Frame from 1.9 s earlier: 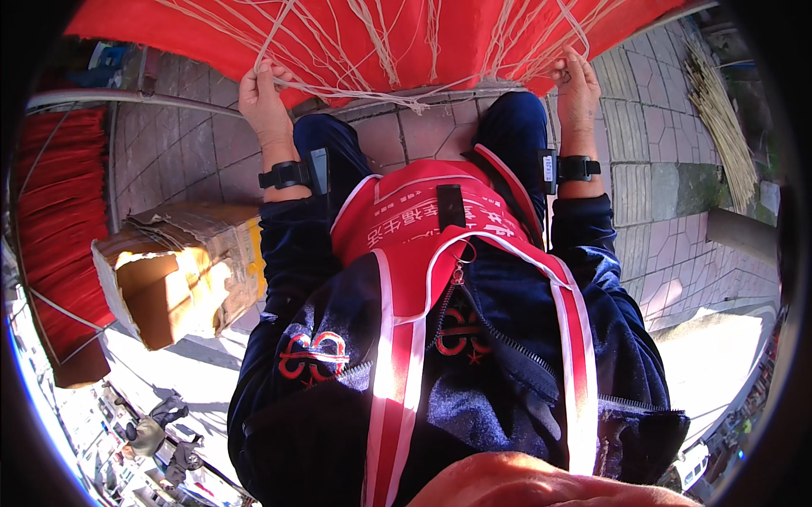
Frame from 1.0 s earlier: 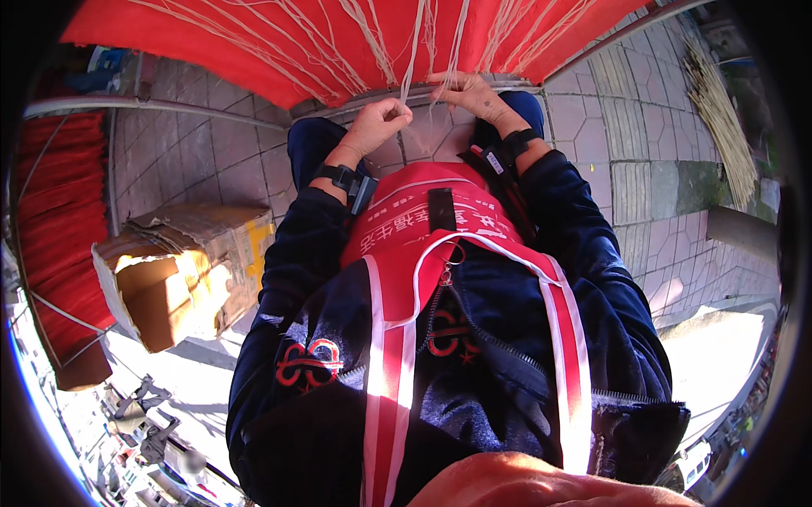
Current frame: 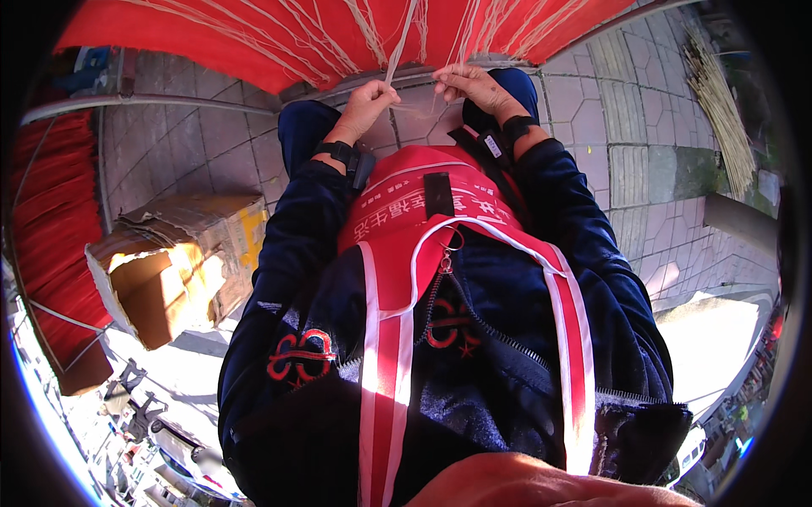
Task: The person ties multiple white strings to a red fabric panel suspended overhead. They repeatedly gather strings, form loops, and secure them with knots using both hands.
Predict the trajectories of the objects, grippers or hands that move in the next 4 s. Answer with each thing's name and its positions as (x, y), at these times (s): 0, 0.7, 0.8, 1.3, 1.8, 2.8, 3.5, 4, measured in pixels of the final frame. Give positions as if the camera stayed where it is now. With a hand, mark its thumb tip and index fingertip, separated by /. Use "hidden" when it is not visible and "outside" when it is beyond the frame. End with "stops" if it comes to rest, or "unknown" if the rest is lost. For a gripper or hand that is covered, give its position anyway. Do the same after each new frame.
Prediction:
bunch of white strings: (396, 70) (389, 69) (389, 66) (355, 31) (374, 27) outside outside outside
left hand: (393, 93)/(394, 96) (253, 80)/(259, 78) (247, 82)/(254, 77) (322, 72)/(326, 68) (365, 96)/(368, 94) (389, 110)/(391, 105) outside unknown
right hand: (444, 80)/(435, 78) (523, 52)/(517, 51) (527, 53)/(521, 50) (493, 59)/(485, 50) (497, 59)/(498, 44) outside unknown

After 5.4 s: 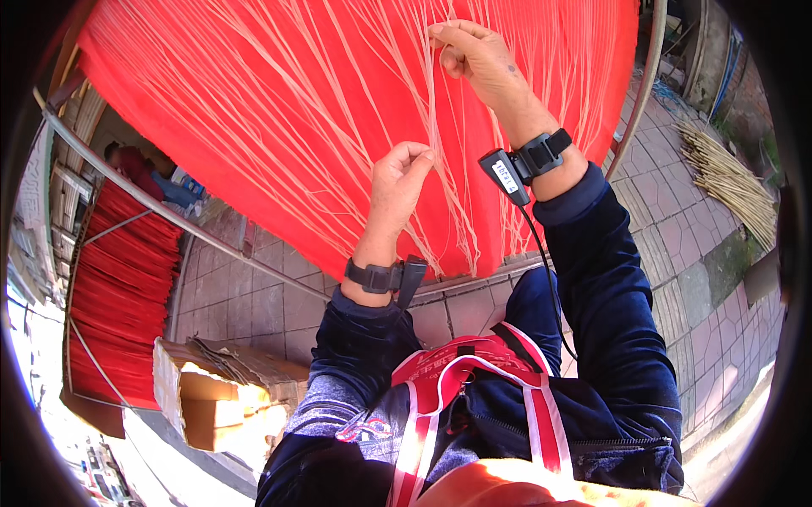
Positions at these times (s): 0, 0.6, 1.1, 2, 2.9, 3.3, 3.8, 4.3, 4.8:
bunch of white strings: (433, 120) (439, 122) (426, 136) (450, 213) (430, 230) (452, 227) (438, 262) (440, 271) (417, 284)
left hand: (430, 153)/(435, 153) (426, 86)/(440, 81) (384, 95)/(398, 89) (441, 198)/(454, 196) (394, 210)/(412, 205) (449, 235)/(456, 231) (422, 239)/(434, 238) (428, 260)/(432, 258) (413, 282)/(414, 285)
right hand: (438, 27)/(432, 38) (465, 80)/(446, 80) (530, 71)/(514, 60) (474, 180)/(466, 172) (511, 159)/(499, 158) (470, 215)/(464, 215) (496, 209)/(490, 208) (497, 232)/(496, 227) (539, 215)/(534, 218)

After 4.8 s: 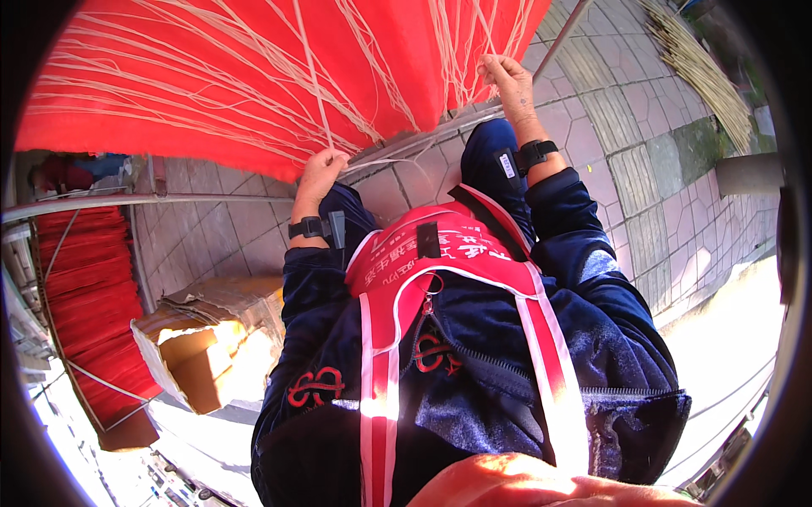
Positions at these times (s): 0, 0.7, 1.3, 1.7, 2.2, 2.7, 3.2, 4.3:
bunch of white strings: (349, 158) (325, 79) (342, 11) hidden hidden hidden hidden hidden
bunch of white strings: hidden (457, 27) outside outside outside outside (465, 28) (462, 55)
left hand: (345, 157)/(348, 160) (329, 152)/(329, 151) (347, 72)/(358, 68) outside outside outside outside outside
right hand: (487, 59)/(481, 62) (452, 89)/(448, 80) outside outside outside outside outside outside

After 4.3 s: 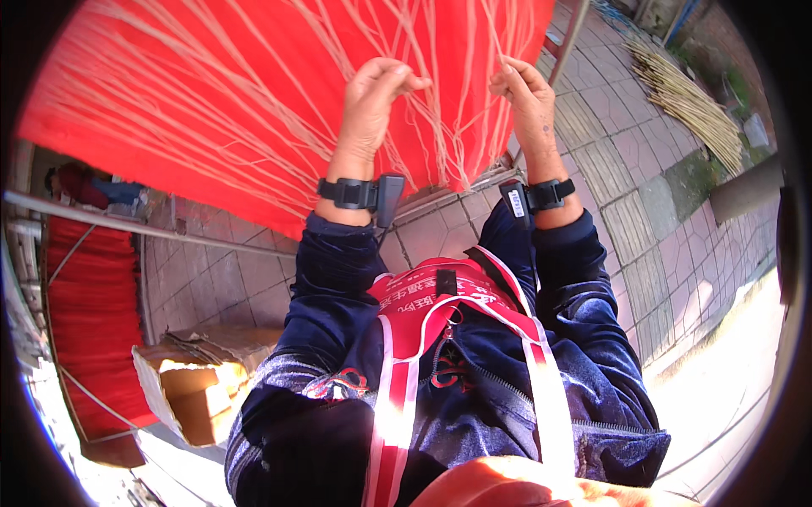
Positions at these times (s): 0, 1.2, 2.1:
bunch of white strings: (450, 127) (422, 73) (455, 161)
left hand: (400, 67)/(409, 68) (351, 126)/(357, 128) (457, 185)/(461, 184)
right hand: (508, 69)/(500, 60) (528, 117)/(519, 109) (469, 178)/(460, 169)

